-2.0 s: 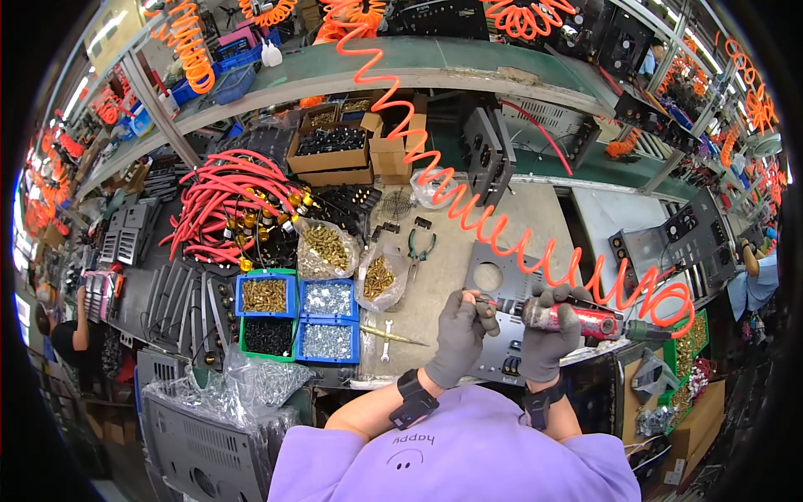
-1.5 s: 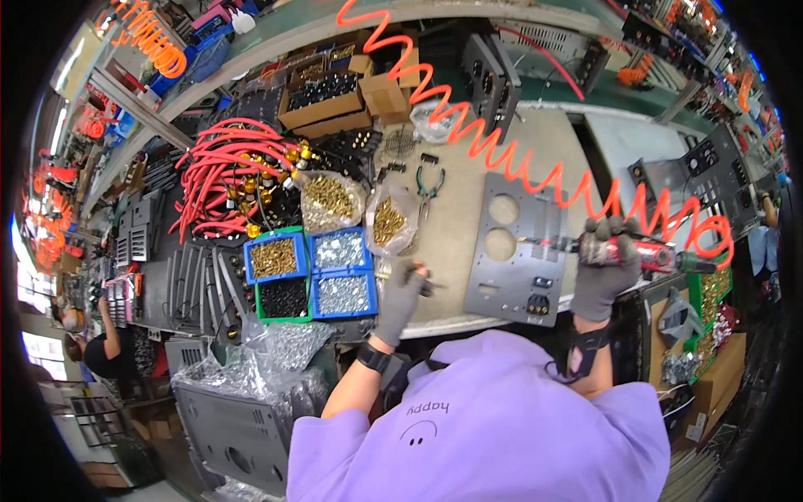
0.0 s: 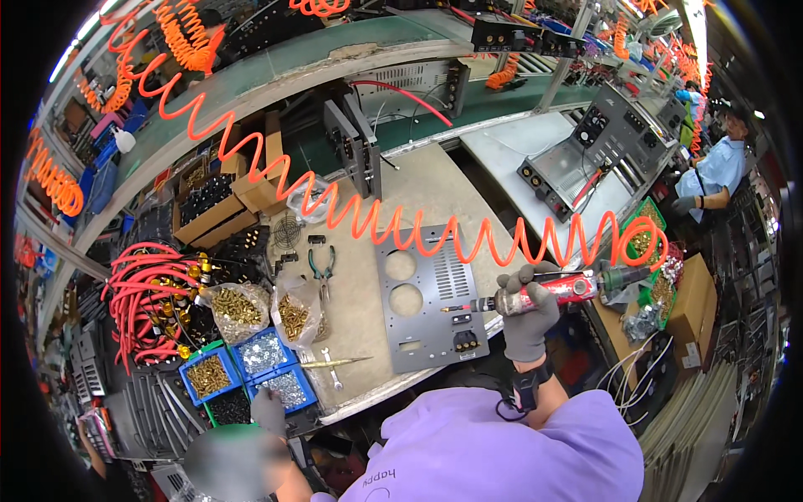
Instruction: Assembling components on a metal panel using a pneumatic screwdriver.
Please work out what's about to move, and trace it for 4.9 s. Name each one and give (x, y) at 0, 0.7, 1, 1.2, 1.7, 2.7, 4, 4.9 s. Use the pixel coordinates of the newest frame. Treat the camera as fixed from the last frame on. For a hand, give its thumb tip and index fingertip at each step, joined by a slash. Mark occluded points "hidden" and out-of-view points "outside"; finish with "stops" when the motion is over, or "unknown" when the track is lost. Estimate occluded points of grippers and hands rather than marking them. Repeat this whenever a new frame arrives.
red pneumatic screwdriver: (553, 290) (601, 270) (587, 273) (572, 282) (544, 297) (518, 307) (498, 349) (495, 346)
gray panel with two round holes: (430, 297) (430, 297) (430, 297) (430, 297) (435, 313) (435, 319) stops
left hand: (275, 394)/(272, 397) (313, 386)/(312, 383) (418, 379)/(418, 374) (443, 381)/(442, 377) (465, 374)/(467, 368) (465, 376)/(461, 360) (461, 366)/(463, 360) (459, 365)/(461, 358)
right hand: (534, 289)/(539, 265) (586, 271)/(587, 253) (575, 275)/(570, 256) (561, 288)/(555, 265) (531, 311)/(520, 288) (500, 328)/(493, 307) (469, 370)/(459, 365) (468, 365)/(461, 356)

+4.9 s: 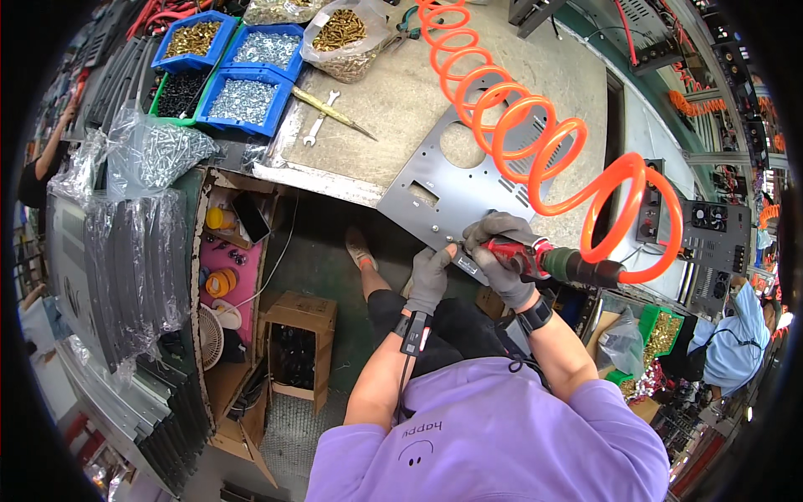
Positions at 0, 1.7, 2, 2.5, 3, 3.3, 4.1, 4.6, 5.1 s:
red pneumatic screwdriver: (527, 257) (560, 166) (558, 168) (553, 177) (551, 172) (548, 130) (355, 65) (337, 73) (337, 73)
gray panel with two round holes: (474, 176) (442, 200) (442, 199) (443, 202) (442, 201) (463, 188) (470, 190) stops
gray vented panel with folded edges: (107, 408) (107, 408) (107, 408) (107, 408) (107, 408) (107, 408) (107, 408) (109, 423) (152, 469)
left hand: (449, 247)/(456, 242) (403, 288)/(407, 278) (405, 288)/(410, 277) (405, 289)/(410, 278) (401, 283)/(408, 274) (434, 271)/(433, 277) (153, 437)/(157, 421) (146, 435)/(152, 434) (211, 472)/(221, 473)
right hand: (475, 249)/(485, 229) (512, 155)/(527, 145) (507, 159)/(521, 147) (512, 167)/(519, 152) (510, 164)/(516, 149) (503, 133)/(517, 119) (357, 86)/(373, 48) (138, 224)/(108, 178) (177, 420)/(141, 399)

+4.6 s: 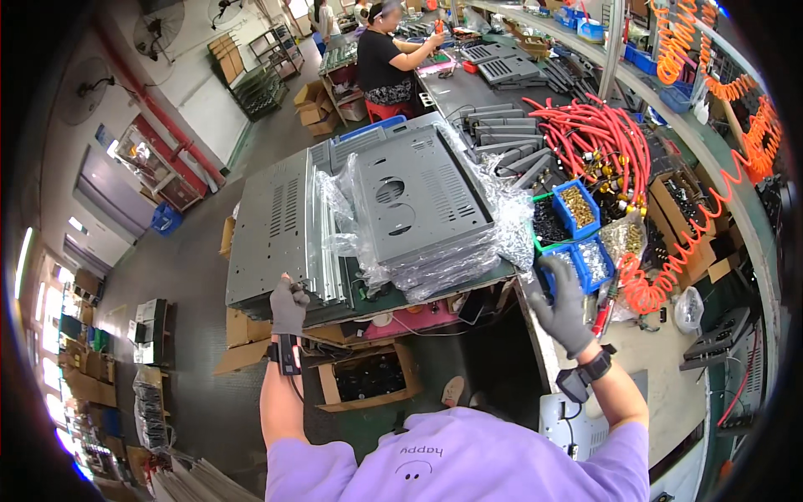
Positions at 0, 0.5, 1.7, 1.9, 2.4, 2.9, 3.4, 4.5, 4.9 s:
gray panel with two round holes: (587, 420) (587, 420) (587, 420) (587, 420) (597, 424) (627, 419) (679, 390) (658, 395) (668, 400)
gray vented panel with folded edges: (275, 228) (271, 286) (319, 390) (392, 436) outside outside (594, 500) (595, 493) (601, 489)
left hand: (283, 273)/(288, 281) (294, 350)/(300, 361) (270, 405)/(270, 403) (326, 367)/(326, 363) (601, 386)/(599, 384) (648, 387)/(639, 398) (698, 351)/(688, 370) (664, 381)/(655, 380) (616, 404)/(613, 400)
right hand: (536, 293)/(547, 261) (413, 344)/(410, 310) (305, 414)/(312, 388) (441, 467)/(478, 463) unknown

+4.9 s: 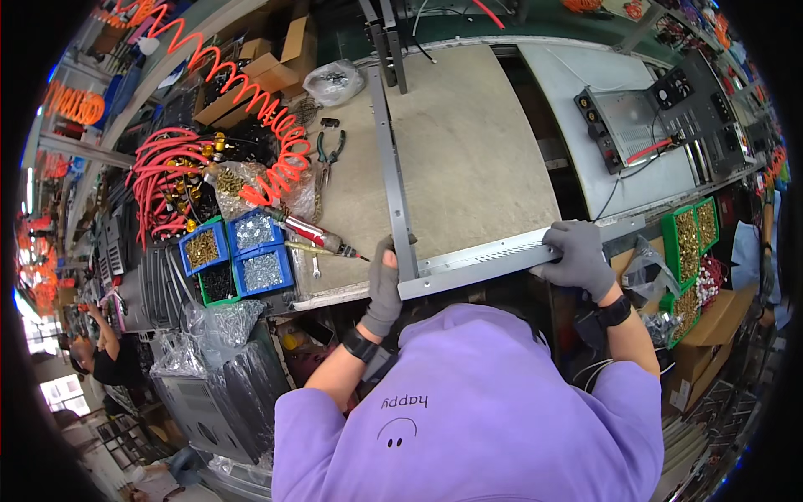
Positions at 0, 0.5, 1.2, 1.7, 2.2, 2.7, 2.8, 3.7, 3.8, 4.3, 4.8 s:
red pneumatic screwdriver: (309, 232) (309, 232) (309, 232) (309, 232) (313, 239) (351, 235) (367, 214) (370, 212) (365, 215) (359, 205) (360, 207)
gray panel with two round holes: (391, 178) (385, 172) (410, 144) (358, 120) stops
gray vented panel with folded edges: (521, 260) (518, 250) (533, 234) stops
left hand: (389, 250)/(398, 231) (383, 251)/(398, 238) (393, 264)/(395, 265) (305, 239)/(305, 241) (294, 216)/(301, 224) (371, 211)/(343, 187) (424, 224)/(411, 197) (262, 190)/(247, 183) (259, 187)/(244, 182) (230, 182)/(231, 179) (288, 181)/(296, 176)
right hand: (539, 268)/(552, 248) (524, 266)/(529, 237) (342, 192)/(324, 202) (376, 162)/(348, 186) (371, 166)/(345, 190) (385, 220)/(366, 220) (427, 248)/(406, 231) (364, 177)/(346, 209) (361, 179)/(345, 209) (359, 184)/(344, 213) (360, 188)/(353, 208)

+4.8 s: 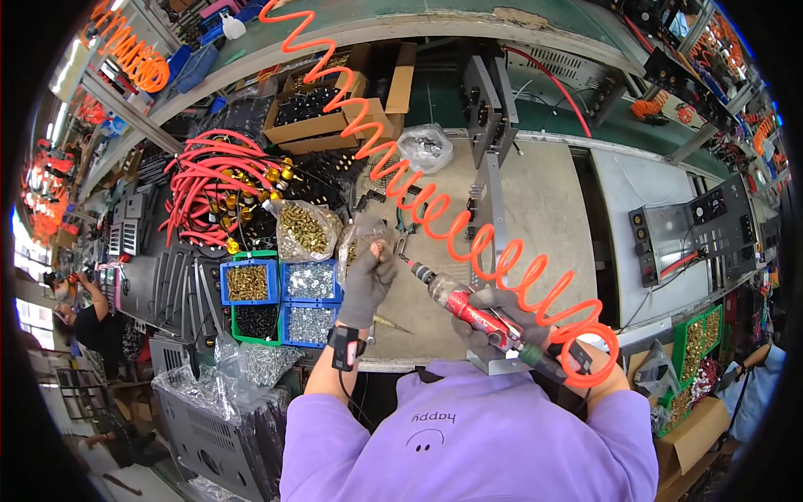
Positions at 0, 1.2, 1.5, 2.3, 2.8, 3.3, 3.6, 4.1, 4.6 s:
red pneumatic screwdriver: (477, 315) (483, 317) (484, 321) (523, 327) (529, 393) (527, 458) (519, 462) (515, 459) (506, 461)
gray panel with two round holes: (487, 236) (487, 236) (487, 236) (486, 238) (493, 218) (506, 282) (501, 282) (499, 283) (489, 269)
gray vented panel with folded edges: (587, 348) (587, 348) (587, 348) (587, 348) (577, 348) (570, 349) (566, 349) (572, 353) (567, 345)
small brass screw: (380, 245) (397, 249) (398, 252) hidden hidden (481, 384) (477, 380) (484, 368) (483, 369)
left hand: (373, 246)/(381, 242) (390, 246)/(401, 245) (388, 246)/(404, 248) (459, 370)/(464, 342) (464, 365)/(483, 340) (465, 348)/(477, 319) (455, 340)/(464, 319) (465, 353)/(476, 323) (458, 343)/(468, 317)
right hand: (474, 293)/(459, 308) (474, 298)/(457, 310) (475, 302)/(459, 317) (505, 354)/(493, 350) (486, 414)/(479, 401) (498, 459)/(503, 433) (481, 454)/(490, 424) (473, 449)/(484, 422) (467, 445)/(483, 420)

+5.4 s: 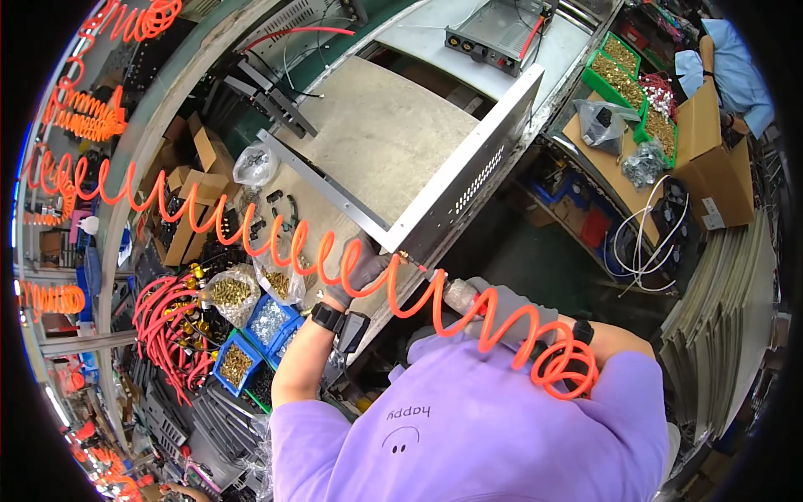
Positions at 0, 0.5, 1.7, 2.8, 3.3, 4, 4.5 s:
left hand: (390, 257)/(381, 235) (404, 255)/(382, 234) (408, 258)/(380, 228) (362, 201)/(370, 226) (369, 205)/(376, 229) stops
right hand: (472, 324)/(471, 292) (471, 324)/(470, 293) (472, 320)/(473, 288) (456, 338)/(457, 294) (461, 333)/(461, 290) (469, 335)/(468, 292) (469, 334)/(470, 290)

